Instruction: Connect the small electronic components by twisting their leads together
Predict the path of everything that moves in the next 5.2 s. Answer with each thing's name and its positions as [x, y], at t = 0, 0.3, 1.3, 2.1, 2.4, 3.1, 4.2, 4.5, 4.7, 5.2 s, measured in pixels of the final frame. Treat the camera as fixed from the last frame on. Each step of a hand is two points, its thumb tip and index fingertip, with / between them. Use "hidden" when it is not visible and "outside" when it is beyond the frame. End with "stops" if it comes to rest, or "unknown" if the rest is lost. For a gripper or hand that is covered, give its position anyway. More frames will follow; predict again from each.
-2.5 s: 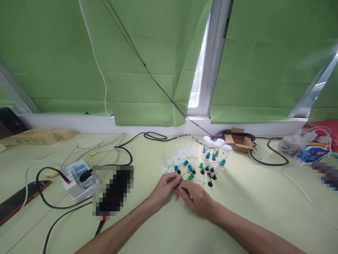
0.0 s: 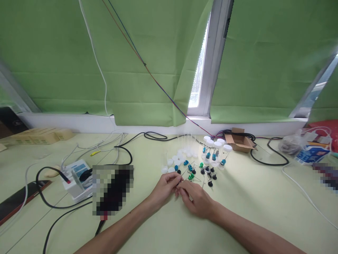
right hand: [183, 192]/[180, 197] [183, 192]/[180, 197] [184, 191]/[178, 195] [185, 191]/[178, 195] [184, 191]/[176, 193] [182, 192]/[172, 191] [181, 194]/[173, 194] stops

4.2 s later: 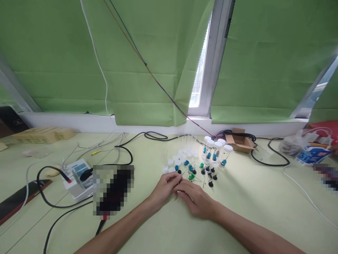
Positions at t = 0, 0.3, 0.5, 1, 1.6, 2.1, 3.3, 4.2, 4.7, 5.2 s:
right hand: [182, 194]/[174, 194] [182, 194]/[173, 194] [182, 194]/[174, 195] [182, 195]/[173, 195] [181, 195]/[176, 198] [179, 196]/[179, 199] stops

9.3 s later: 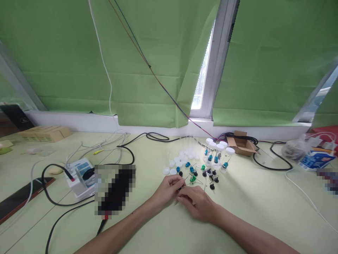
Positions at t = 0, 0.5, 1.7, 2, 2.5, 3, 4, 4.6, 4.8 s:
left hand: [186, 179]/[185, 188] [187, 180]/[186, 189] [188, 184]/[186, 189] [189, 184]/[187, 189] [190, 185]/[188, 188] [189, 186]/[188, 188] [187, 181]/[184, 188] stops
right hand: [182, 199]/[179, 201] [180, 201]/[181, 202] [178, 202]/[180, 204] [179, 201]/[181, 204] [178, 201]/[182, 205] [179, 201]/[183, 205] [185, 193]/[183, 201] stops

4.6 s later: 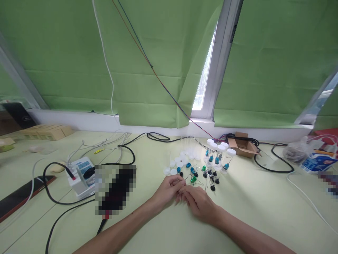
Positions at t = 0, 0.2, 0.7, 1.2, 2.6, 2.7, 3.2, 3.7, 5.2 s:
right hand: [187, 193]/[181, 199] [186, 194]/[180, 200] [184, 197]/[177, 198] [181, 198]/[179, 200] [183, 197]/[181, 204] [183, 198]/[180, 204] [183, 198]/[181, 205] [183, 199]/[181, 205] [182, 202]/[177, 202]

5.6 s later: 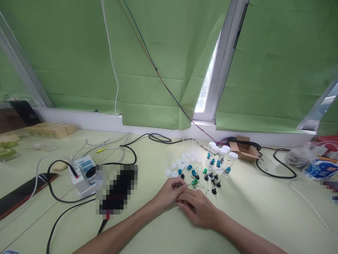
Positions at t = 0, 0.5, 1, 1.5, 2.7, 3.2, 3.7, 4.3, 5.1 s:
left hand: [190, 186]/[187, 192] [190, 186]/[187, 192] [190, 185]/[187, 191] [191, 186]/[187, 192] [190, 185]/[186, 192] [190, 185]/[186, 192] [187, 180]/[185, 189] [188, 179]/[185, 184] [189, 180]/[187, 189]
right hand: [182, 205]/[178, 204] [182, 204]/[179, 204] [181, 204]/[181, 205] [180, 204]/[184, 206] [184, 200]/[182, 206] [185, 200]/[182, 206] [186, 196]/[181, 200] [192, 184]/[189, 191] [192, 184]/[189, 190]

